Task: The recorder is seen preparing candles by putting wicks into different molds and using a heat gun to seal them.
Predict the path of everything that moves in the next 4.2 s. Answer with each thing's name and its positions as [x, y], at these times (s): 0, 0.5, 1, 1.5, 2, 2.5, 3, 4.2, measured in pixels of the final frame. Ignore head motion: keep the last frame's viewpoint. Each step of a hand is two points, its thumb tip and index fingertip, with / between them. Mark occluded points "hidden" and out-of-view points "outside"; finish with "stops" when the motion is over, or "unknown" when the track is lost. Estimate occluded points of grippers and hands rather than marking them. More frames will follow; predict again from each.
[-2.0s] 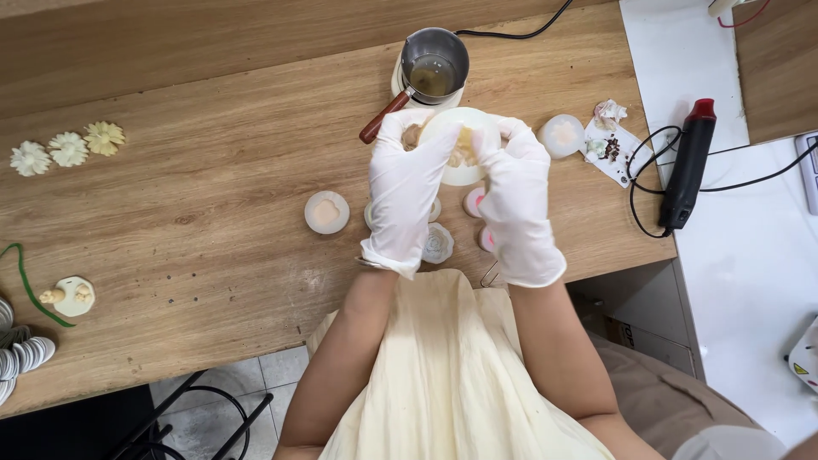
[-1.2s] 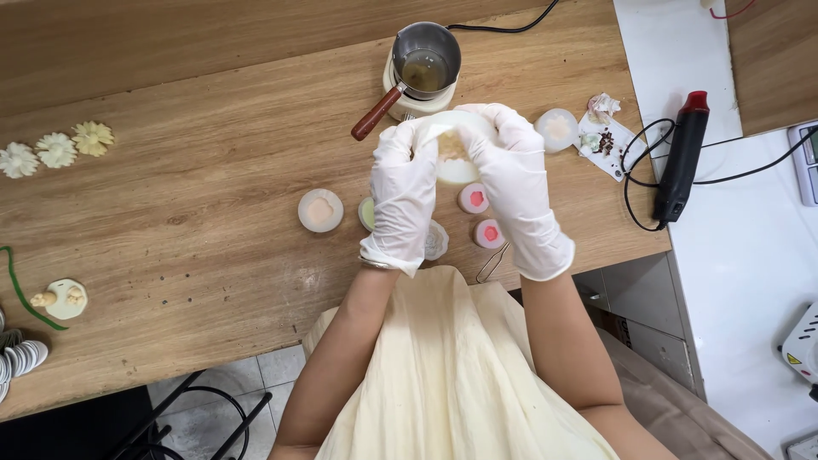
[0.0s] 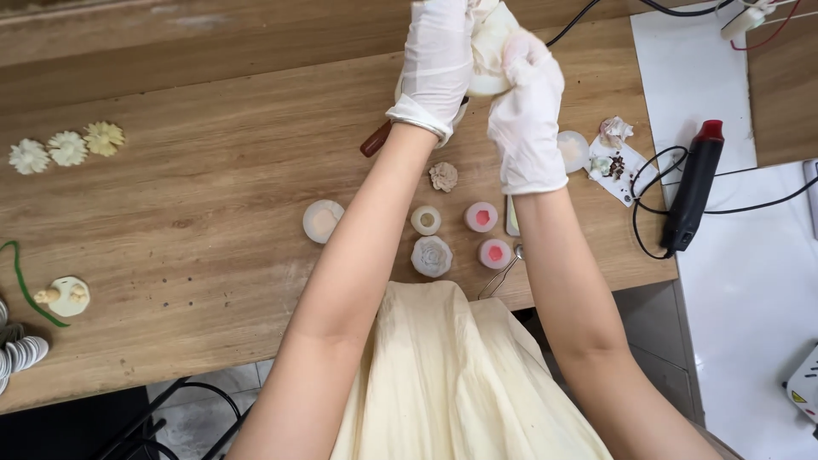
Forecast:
round white silicone mold: [491, 49] [503, 85] [493, 48] [508, 34] [536, 76] [561, 112] [548, 261] [540, 245]
left hand: [469, 13]/[469, 14] [516, 28]/[519, 40] [498, 43]/[483, 47] [520, 35]/[498, 46] [475, 33]/[484, 45] [381, 37]/[386, 44] [402, 168]/[387, 60] [394, 133]/[424, 117]
right hand: [515, 43]/[508, 37] [519, 26]/[509, 28] [527, 11]/[510, 29] [545, 10]/[521, 33] [500, 26]/[502, 35] [583, 94]/[579, 94] [571, 254]/[571, 248] [561, 239]/[568, 227]

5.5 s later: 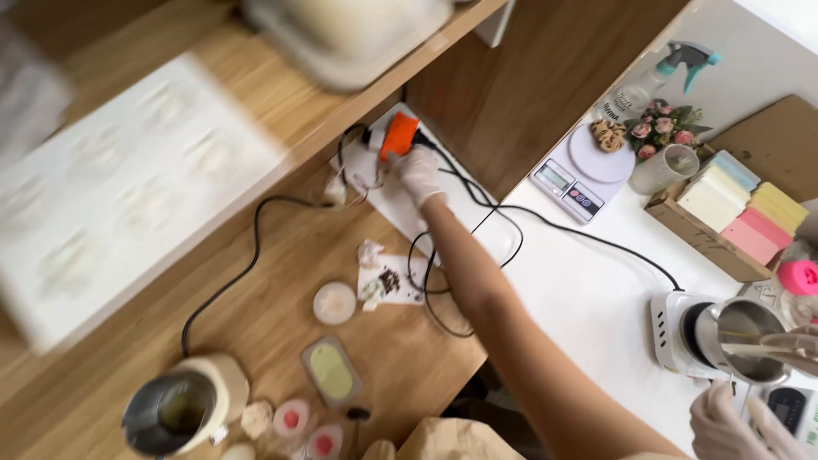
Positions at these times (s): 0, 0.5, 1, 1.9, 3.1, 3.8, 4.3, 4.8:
round white silicone mold: hidden hidden hidden [462, 104] [482, 90] [481, 95] [480, 94] [471, 97]
orange power adapter with plugged-in cords: [399, 134] [395, 158] [433, 142] [470, 68] hidden hidden hidden hidden
right hand: [388, 154]/[405, 159] [385, 166]/[418, 160] [430, 163]/[444, 154] [463, 96]/[484, 100] [469, 88]/[479, 95] [468, 86]/[477, 100] [482, 98]/[483, 107] [468, 80]/[479, 94]

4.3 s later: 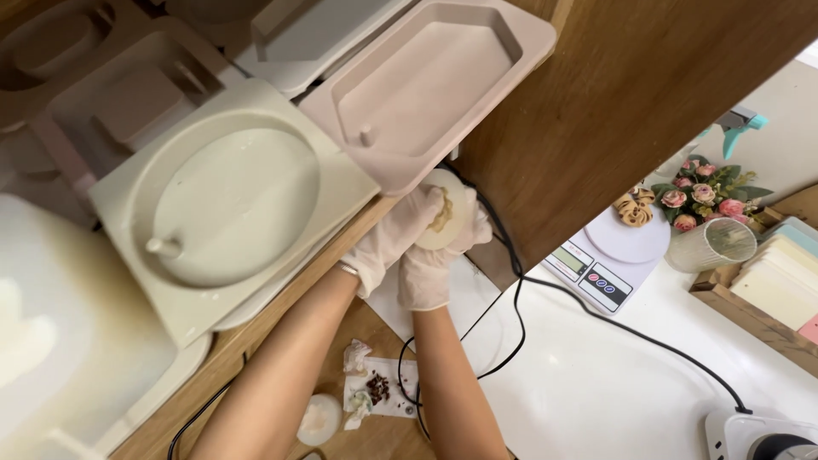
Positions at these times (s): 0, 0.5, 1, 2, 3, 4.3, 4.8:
round white silicone mold: [438, 208] [430, 206] [419, 214] outside outside stops
orange power adapter with plugged-in cords: hidden hidden [422, 165] [432, 277] [412, 203] [426, 197] [365, 329]
left hand: [440, 194]/[426, 189] [428, 191]/[419, 195] [419, 205]/[403, 198] outside/[363, 459] [418, 182]/[410, 204] [391, 257]/[388, 220] [364, 442]/[354, 417]
right hand: [449, 198]/[453, 207] [426, 187]/[442, 201] [455, 196]/[443, 213] [445, 333]/[476, 373] [651, 291]/[687, 296] [596, 270]/[594, 260] [502, 337]/[510, 315]

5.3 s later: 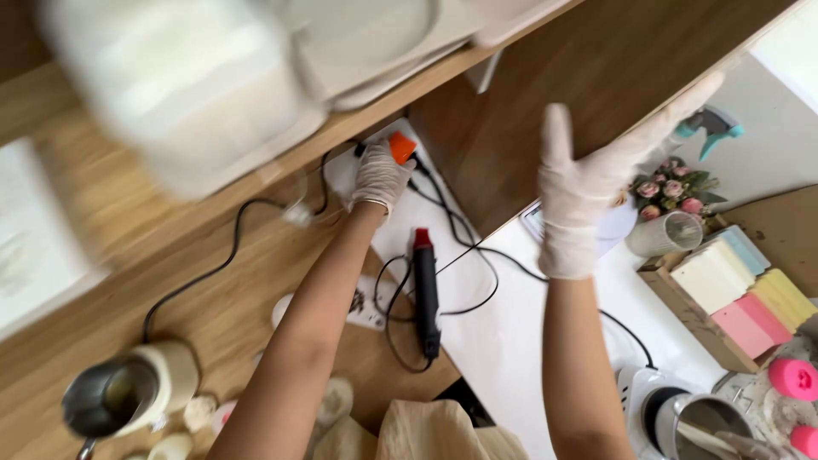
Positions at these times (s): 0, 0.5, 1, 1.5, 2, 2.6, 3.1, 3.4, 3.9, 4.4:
orange power adapter with plugged-in cords: [400, 147] [417, 132] [444, 110] [450, 119] [447, 118] [464, 109] [467, 107] [465, 105] [461, 109] [445, 141]
left hand: [412, 161]/[390, 147] [417, 150]/[398, 135] [456, 109]/[443, 102] [468, 88]/[456, 103] [441, 96]/[429, 90] [479, 81]/[478, 78] [480, 81]/[475, 77] [480, 85]/[467, 75] [473, 94]/[461, 89] [461, 138]/[444, 111]
right hand: [572, 133]/[693, 100] [557, 115]/[677, 90] [572, 103]/[721, 91] [576, 112]/[729, 105] [575, 114]/[724, 106] [583, 112]/[728, 111] [582, 112]/[724, 117] [583, 112]/[723, 116] [584, 117]/[725, 116] [521, 188]/[552, 170]

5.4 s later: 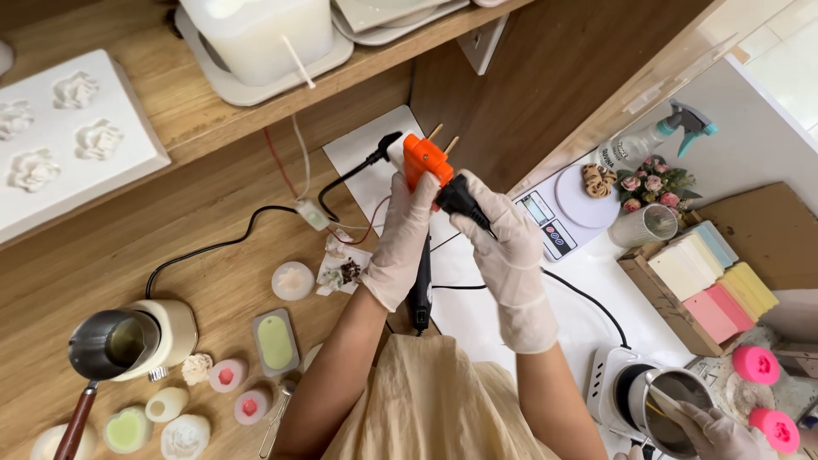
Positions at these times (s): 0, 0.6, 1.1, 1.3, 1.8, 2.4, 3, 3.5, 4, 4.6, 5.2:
orange power adapter with plugged-in cords: [427, 162] [430, 176] [438, 179] [430, 179] [469, 149] [439, 156] [473, 178] [442, 168] [430, 95] [434, 102] [434, 105]
left hand: [433, 178]/[434, 170] [436, 194]/[429, 161] [465, 201]/[416, 191] [457, 196]/[407, 189] [421, 192]/[414, 180] [411, 167]/[410, 173] [455, 168]/[477, 182] [450, 184]/[441, 167] [424, 100]/[424, 111] [422, 86]/[422, 106] [412, 86]/[428, 95]
right hand: [455, 215]/[473, 173] [461, 189]/[460, 145] [462, 187]/[473, 198] [458, 187]/[486, 202] [456, 166]/[447, 177] [474, 195]/[469, 201] [469, 204]/[470, 138] [473, 133]/[473, 127] [528, 94]/[526, 85] [599, 94]/[705, 40] [589, 92]/[697, 44]

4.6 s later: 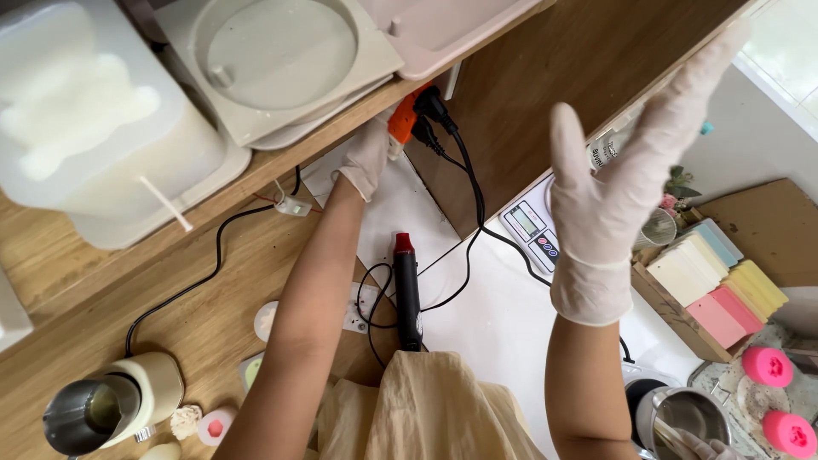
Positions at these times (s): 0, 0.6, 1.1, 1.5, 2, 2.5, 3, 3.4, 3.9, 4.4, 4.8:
orange power adapter with plugged-in cords: [408, 116] [409, 123] [419, 113] [436, 125] [432, 110] [446, 109] [469, 89] [450, 93] [454, 81] [462, 86] [459, 67]
left hand: [393, 99]/[394, 121] [380, 103]/[399, 112] [390, 84]/[415, 88] [399, 90]/[416, 95] [413, 95]/[419, 98] [416, 106]/[422, 101] [436, 105]/[432, 96] [436, 88]/[434, 79] [418, 81]/[410, 74] [414, 76]/[409, 72] [389, 178]/[401, 179]
right hand: [584, 139]/[710, 90] [572, 134]/[699, 95] [601, 137]/[719, 96] [604, 126]/[647, 137] [460, 122]/[493, 109] [461, 75]/[469, 90] [471, 105]/[479, 111] [507, 204]/[506, 210] [496, 218]/[495, 221] [485, 227]/[488, 231] [469, 240]/[474, 235]

